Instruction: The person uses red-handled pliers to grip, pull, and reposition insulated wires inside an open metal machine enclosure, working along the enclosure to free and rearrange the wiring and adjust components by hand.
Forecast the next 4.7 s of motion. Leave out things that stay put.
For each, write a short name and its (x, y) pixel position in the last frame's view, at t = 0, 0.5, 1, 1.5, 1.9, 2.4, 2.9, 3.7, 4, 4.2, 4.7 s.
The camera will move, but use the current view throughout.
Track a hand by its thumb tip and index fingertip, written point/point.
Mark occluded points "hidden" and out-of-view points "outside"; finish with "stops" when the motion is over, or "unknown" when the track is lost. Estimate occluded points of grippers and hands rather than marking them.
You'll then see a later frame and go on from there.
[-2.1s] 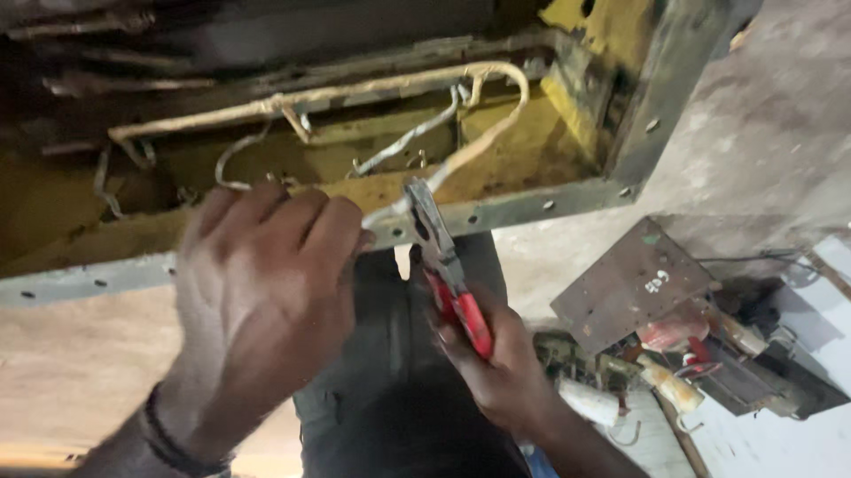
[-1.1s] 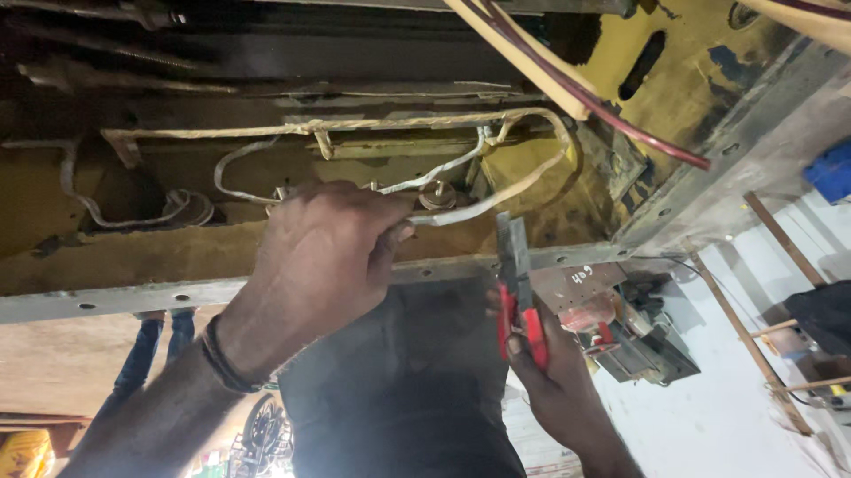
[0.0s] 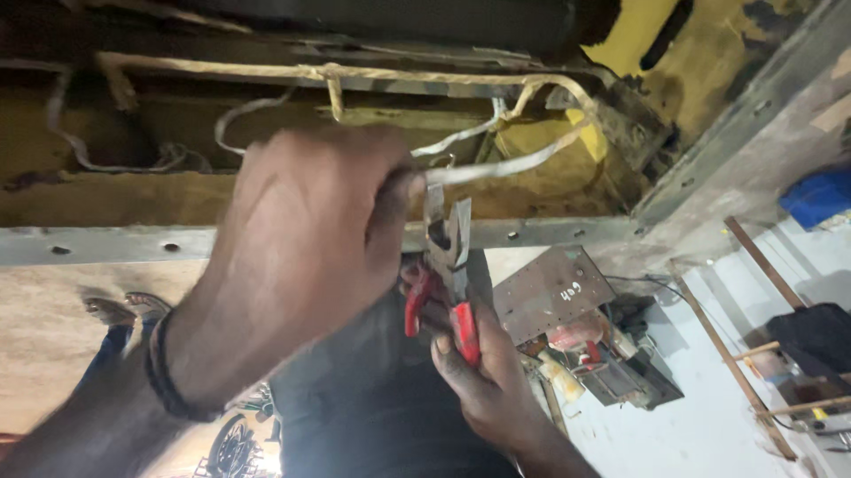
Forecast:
red-handled pliers: (447, 276) (467, 268) (459, 252) (452, 246) (449, 251) (454, 269) (434, 209) (441, 159) (449, 203) (469, 205) (485, 181)
paper-insulated wire with bare silver end: (535, 159) (545, 198) (539, 196) (540, 192) (544, 190) (543, 203) (538, 155) (525, 84) (494, 135) (507, 134) (523, 105)
left hand: (403, 183)/(391, 200) (428, 245)/(417, 250) (431, 248)/(418, 256) (423, 249)/(411, 260) (424, 250)/(418, 250) (426, 275)/(426, 253) (414, 217)/(414, 183) (469, 169)/(432, 152) (488, 239)/(461, 229) (504, 241)/(482, 229) (520, 208)/(502, 195)
right hand: (438, 335)/(428, 294) (448, 331)/(443, 278) (431, 307)/(431, 297) (436, 300)/(432, 300) (411, 321)/(434, 280) (404, 327)/(415, 280) (389, 280)/(375, 256) (434, 183)/(411, 147) (451, 231)/(443, 216) (473, 229)/(465, 208) (492, 207)/(484, 209)

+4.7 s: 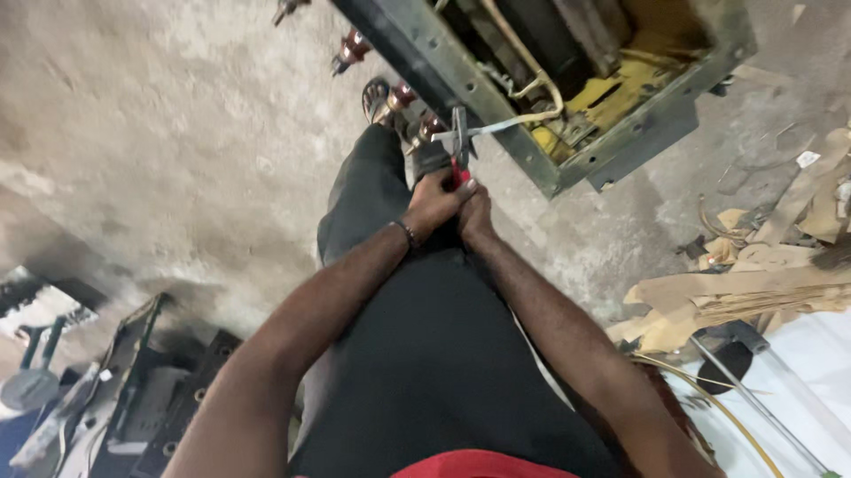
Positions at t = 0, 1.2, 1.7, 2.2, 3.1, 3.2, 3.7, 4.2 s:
red-handled pliers: (460, 159) (487, 221) (485, 229) (485, 152) (472, 154) (474, 147) (513, 150) (567, 121)
paper-insulated wire with bare silver end: (512, 122) (518, 120) (551, 80) (527, 91) (525, 98) (534, 93) (576, 92) (610, 52)
left hand: (474, 184)/(461, 181) (490, 128)/(477, 116) (522, 65)/(515, 59) (485, 80)/(477, 84) (484, 179)/(459, 161) (493, 180)/(470, 169) (524, 181)/(519, 173) (583, 155)/(585, 148)
right hand: (454, 179)/(444, 184) (483, 242)/(487, 229) (470, 235)/(478, 223) (468, 175)/(488, 150) (440, 182)/(439, 171) (442, 178)/(444, 167) (483, 167)/(500, 156) (538, 140)/(559, 130)

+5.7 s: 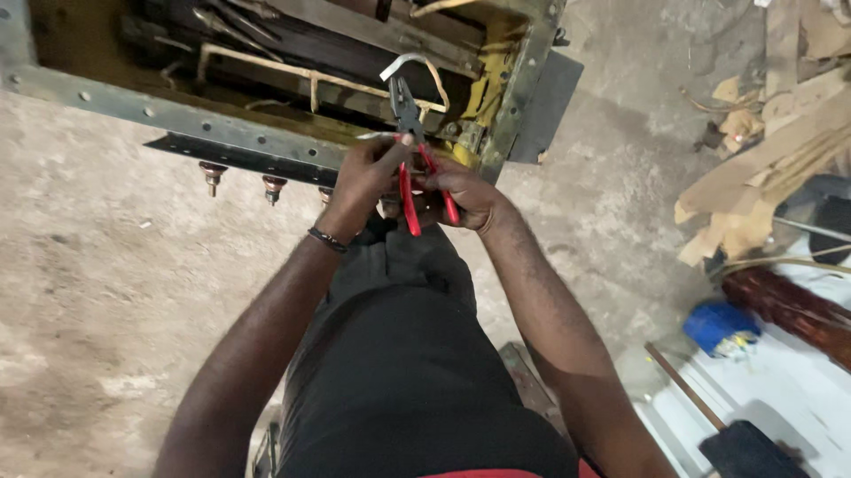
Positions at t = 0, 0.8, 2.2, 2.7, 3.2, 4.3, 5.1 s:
red-handled pliers: (415, 146) (405, 153) (417, 134) (419, 121) (422, 107) (399, 131) (400, 142)
paper-insulated wire with bare silver end: (419, 58) (415, 65) (418, 57) (409, 48) (394, 49) (392, 61) (393, 75)
left hand: (405, 141)/(410, 152) (409, 148)/(402, 159) (428, 134)/(445, 139) (422, 119)/(443, 120) (413, 99)/(442, 85) (396, 126)/(404, 143) (394, 128)/(420, 145)
right hand: (419, 176)/(395, 153) (423, 179)/(392, 175) (419, 193)/(411, 168) (418, 170)/(417, 143) (434, 149)/(431, 117) (418, 141)/(390, 131) (406, 177)/(403, 178)

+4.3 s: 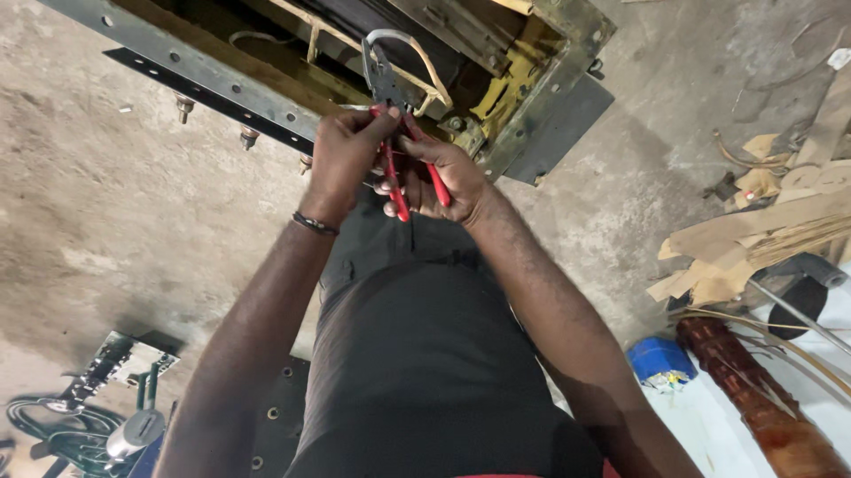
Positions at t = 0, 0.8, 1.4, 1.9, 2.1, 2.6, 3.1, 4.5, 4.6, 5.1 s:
red-handled pliers: (394, 119) (394, 129) (398, 135) (408, 127) (411, 127) (397, 148) (407, 142) (414, 152) (406, 150) (370, 136)
paper-insulated wire with bare silver end: (406, 39) (394, 44) (377, 53) (383, 50) (390, 51) (385, 84) (404, 81) (421, 91) stops
left hand: (392, 113)/(397, 132) (390, 112)/(416, 137) (386, 116)/(417, 139) (385, 107)/(403, 134) (395, 121)/(404, 130) (420, 148)/(418, 167) (425, 152)/(418, 171) (352, 81)/(360, 87) (341, 70)/(352, 78) (332, 123)/(334, 127)
right hand: (410, 138)/(383, 117) (390, 169)/(388, 168) (386, 174)/(387, 156) (401, 149)/(396, 146) (407, 153)/(402, 143) (396, 198)/(397, 188) (395, 190)/(396, 193) (395, 183)/(393, 165) (392, 183)/(391, 159) (371, 175)/(348, 139)

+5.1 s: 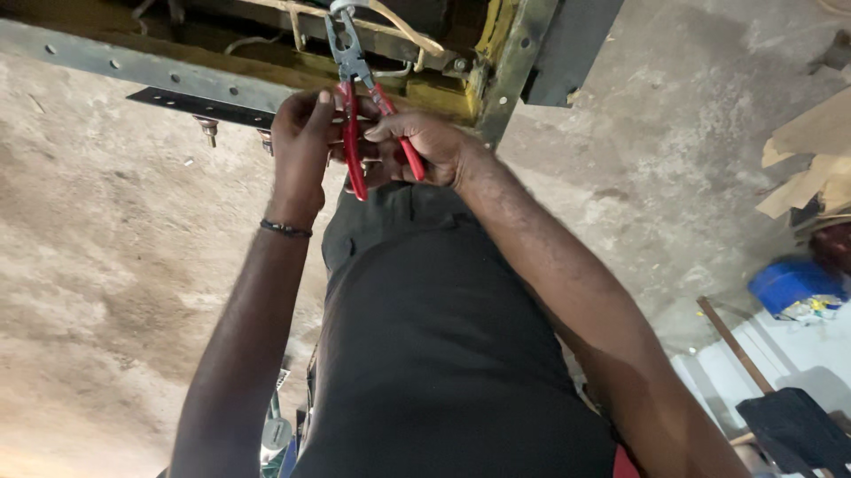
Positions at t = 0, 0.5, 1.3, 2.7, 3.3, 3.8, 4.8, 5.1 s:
red-handled pliers: (362, 96) (352, 98) (362, 103) (426, 91) (416, 98) (417, 121) (645, 67) (589, 34)
paper-insulated wire with bare silver end: (382, 11) (380, 11) (403, 26) (426, 45) (415, 39) (410, 58) (415, 37) (414, 76)
left hand: (323, 95)/(329, 102) (349, 98)/(344, 118) (362, 117)/(369, 107) outside/(370, 26) (375, 14)/(381, 36) (391, 69)/(391, 80) (360, 27)/(393, 22) (356, 37)/(379, 68)
right hand: (367, 132)/(340, 105) (355, 118)/(328, 127) (357, 146)/(346, 131) (424, 126)/(415, 103) (400, 122)/(402, 129) (408, 146)/(408, 154) (617, 73)/(630, 75) (562, 26)/(596, 8)

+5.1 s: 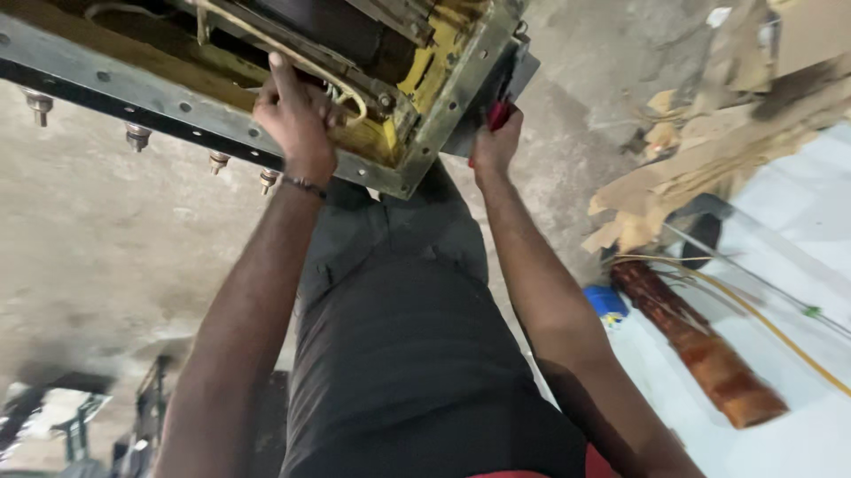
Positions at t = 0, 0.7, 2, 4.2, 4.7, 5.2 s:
red-handled pliers: (499, 109) (475, 112) outside hidden (360, 136) (345, 170)
paper-insulated wire with bare silver end: (340, 112) (328, 105) (348, 120) (271, 69) (271, 69) (307, 85)
left hand: (277, 51)/(298, 89) (307, 76)/(293, 82) (338, 116)/(341, 116) (202, 61)/(217, 59) (189, 62)/(198, 63) (249, 152)/(247, 135)
right hand: (479, 96)/(506, 88) (463, 107)/(490, 102) outside (292, 18)/(311, 21) (363, 185)/(355, 182) (341, 213)/(342, 190)

